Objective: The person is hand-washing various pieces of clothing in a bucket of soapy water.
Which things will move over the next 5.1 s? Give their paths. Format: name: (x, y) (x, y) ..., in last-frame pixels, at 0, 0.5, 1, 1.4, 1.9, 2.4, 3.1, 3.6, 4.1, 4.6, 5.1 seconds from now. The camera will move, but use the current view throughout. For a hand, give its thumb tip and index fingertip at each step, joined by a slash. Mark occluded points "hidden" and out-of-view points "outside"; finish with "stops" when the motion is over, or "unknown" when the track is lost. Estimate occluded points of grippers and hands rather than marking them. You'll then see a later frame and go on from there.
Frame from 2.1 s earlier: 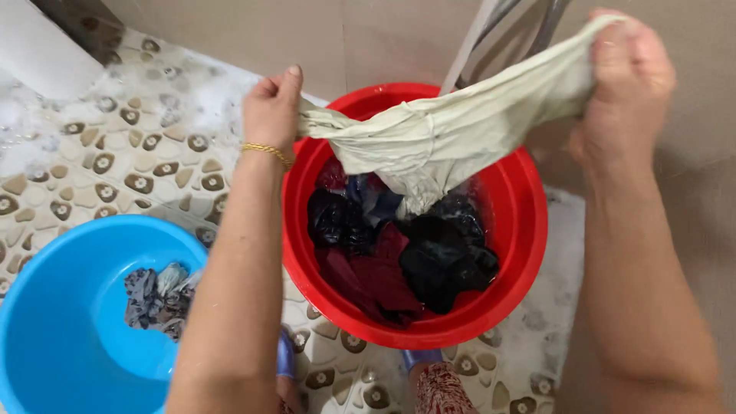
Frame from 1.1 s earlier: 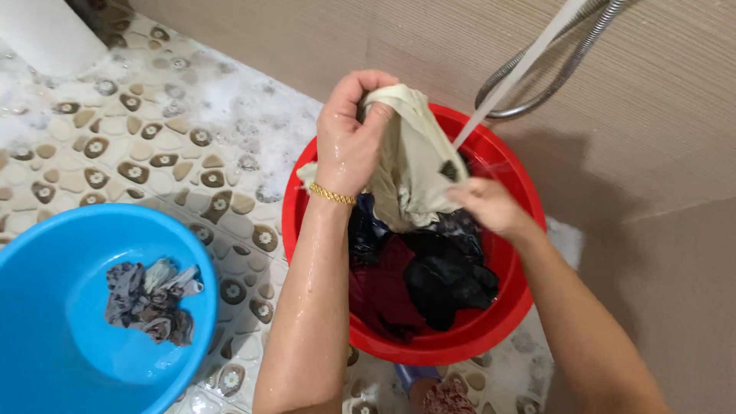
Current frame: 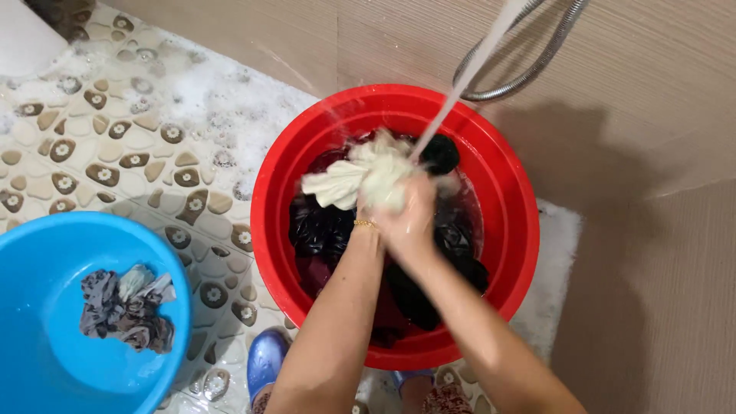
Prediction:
pale cream garment: (368, 176) (383, 178) (373, 181) (371, 178) (368, 184) (376, 184) (398, 206) (400, 211) (384, 186) (426, 248) (425, 218)
left hand: (391, 171)/(422, 162) (401, 171)/(412, 165) (395, 177)/(409, 172) (402, 179)/(405, 180) (390, 172)/(399, 161) (408, 188)/(414, 183) (399, 178)/(408, 172) (401, 173)/(412, 168) (392, 157)/(403, 149) (452, 236)/(446, 239) (367, 172)/(403, 202)
right hand: (384, 201)/(397, 188) (412, 175)/(418, 167) (410, 182)/(421, 157) (386, 212)/(393, 197) (384, 192)/(396, 194) (429, 163)/(428, 168) (395, 196)/(406, 188) (412, 170)/(413, 161) (391, 202)/(408, 178) (444, 169)/(411, 180) (488, 160)/(463, 158)

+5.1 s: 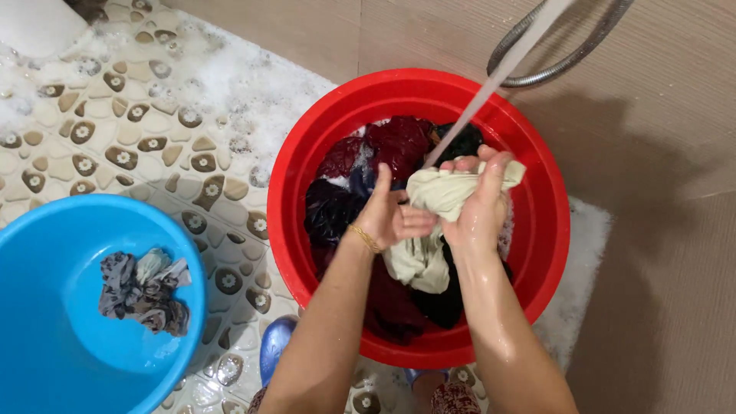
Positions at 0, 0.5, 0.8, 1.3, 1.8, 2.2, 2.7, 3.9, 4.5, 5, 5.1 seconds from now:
pale cream garment: (437, 213) (401, 205) (392, 194) (412, 209) (406, 206) (403, 213) (387, 177) (365, 167) (401, 196) (433, 196) (460, 175)
left hand: (378, 163)/(414, 194) (414, 166)/(422, 153) (414, 161)/(422, 149) (420, 167)/(433, 159) (420, 163)/(425, 173) (409, 166)/(418, 163) (406, 155)/(428, 156) (406, 166)/(413, 169) (426, 190)/(437, 193) (411, 182)/(386, 193) (422, 193)/(422, 231)
right hand: (507, 154)/(480, 151) (437, 150)/(444, 131) (430, 164)/(425, 149) (438, 170)/(459, 141) (455, 146)/(423, 156) (430, 160)/(444, 142) (403, 204)/(414, 188) (405, 191)/(420, 185) (475, 171)/(433, 177) (504, 151)/(477, 137) (512, 151)/(485, 131)

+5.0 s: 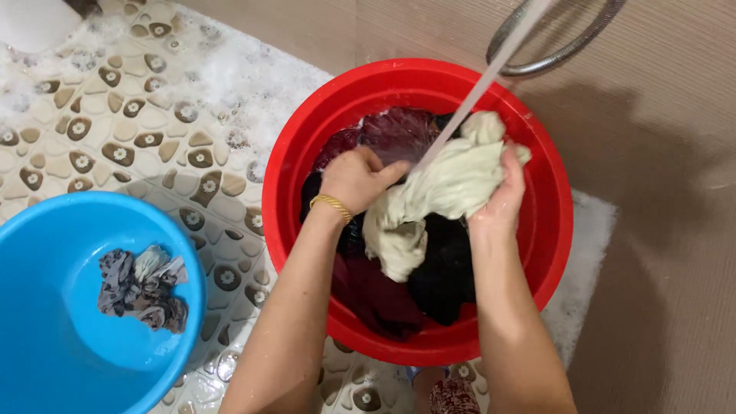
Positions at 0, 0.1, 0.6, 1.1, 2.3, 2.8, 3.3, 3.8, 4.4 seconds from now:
pale cream garment: (437, 190) (465, 168) (394, 190) (405, 198) (419, 219) (410, 220) (444, 214) (446, 165) (383, 202)
left hand: (415, 175)/(390, 187) (426, 186)/(425, 226) (409, 168)/(428, 167) (439, 173)/(446, 187) (354, 190)/(362, 188) (448, 245)/(441, 218) (405, 178)/(424, 196) unknown
right hand: (511, 144)/(484, 129) (520, 144)/(492, 123) (421, 192)/(445, 179) (398, 241)/(415, 223) (482, 242)/(496, 234) (473, 252)/(489, 235) (495, 228)/(497, 209) (563, 177)/(571, 132) (395, 201)/(392, 164)

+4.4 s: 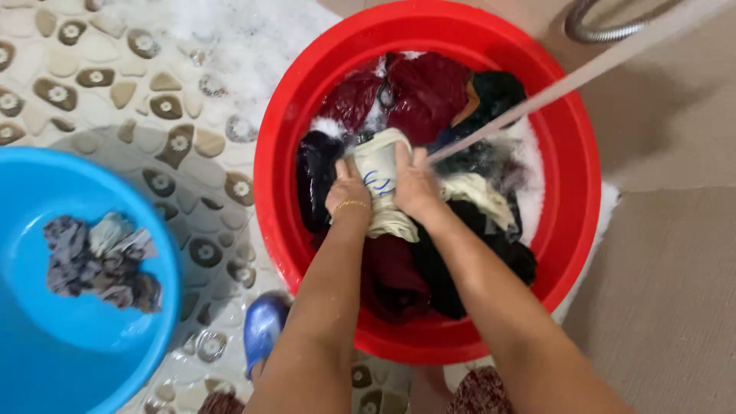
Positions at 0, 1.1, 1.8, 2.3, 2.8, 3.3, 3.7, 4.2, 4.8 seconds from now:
pale cream garment: (389, 184) (469, 120) (462, 149) (467, 133) (506, 110) (510, 116) (555, 119) (692, 128) (496, 170)
left hand: (354, 186)/(348, 158) (448, 81)/(435, 28) (513, 39)/outside (472, 27)/outside outside outside (495, 69)/outside (550, 37)/outside (458, 103)/(464, 114)
right hand: (404, 184)/(402, 141) (533, 90)/(542, 48) (496, 109)/(508, 87) (553, 73)/(529, 60) (641, 13)/outside (646, 12)/(595, 1) outside outside (536, 86)/(519, 72)

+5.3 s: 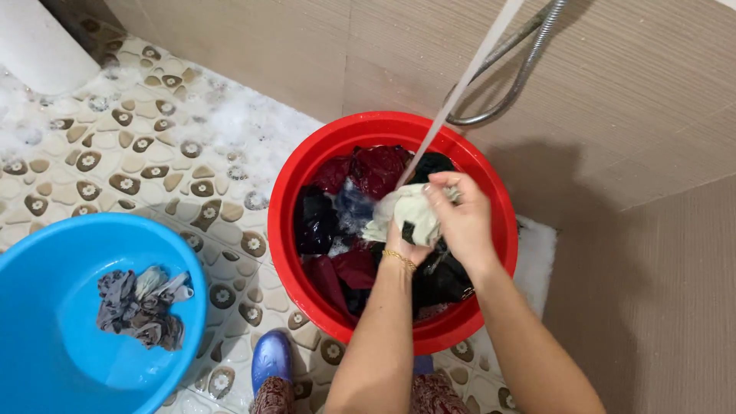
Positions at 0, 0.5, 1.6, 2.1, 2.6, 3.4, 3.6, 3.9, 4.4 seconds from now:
pale cream garment: (408, 213) (413, 203) (374, 195) (383, 198) (388, 211) (389, 204) (405, 202) (420, 203) (396, 215)
left hand: (399, 198)/(429, 193) (378, 198)/(435, 202) (406, 165)/(422, 160) (425, 195)/(424, 197) (387, 181)/(413, 182) (414, 184)/(417, 191) (437, 204)/(438, 208) (425, 215)/(399, 208) (390, 178)/(427, 178)
right hand: (428, 187)/(430, 175) (423, 184)/(429, 176) (415, 190)/(423, 174) (419, 169)/(414, 168) (387, 221)/(399, 194) (425, 178)/(421, 187) (440, 195)/(420, 198) (489, 160)/(454, 146) (398, 212)/(409, 201)

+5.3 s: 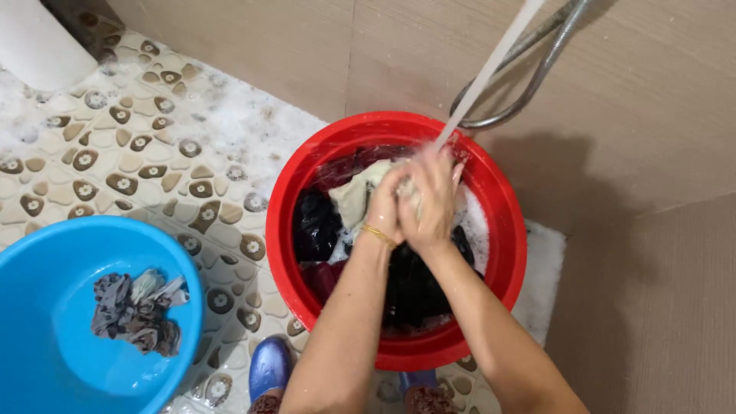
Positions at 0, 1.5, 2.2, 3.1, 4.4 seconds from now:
pale cream garment: (374, 193) (413, 175) (422, 237) (411, 198) (441, 225)
left hand: (400, 163)/(417, 166) (366, 173)/(371, 195) (410, 183)/(424, 184) (342, 165)/(407, 174) (448, 206)/(431, 173)
right hand: (411, 189)/(417, 162) (416, 156)/(433, 124) (435, 281)/(413, 233) (410, 201)/(433, 160) (499, 198)/(428, 190)

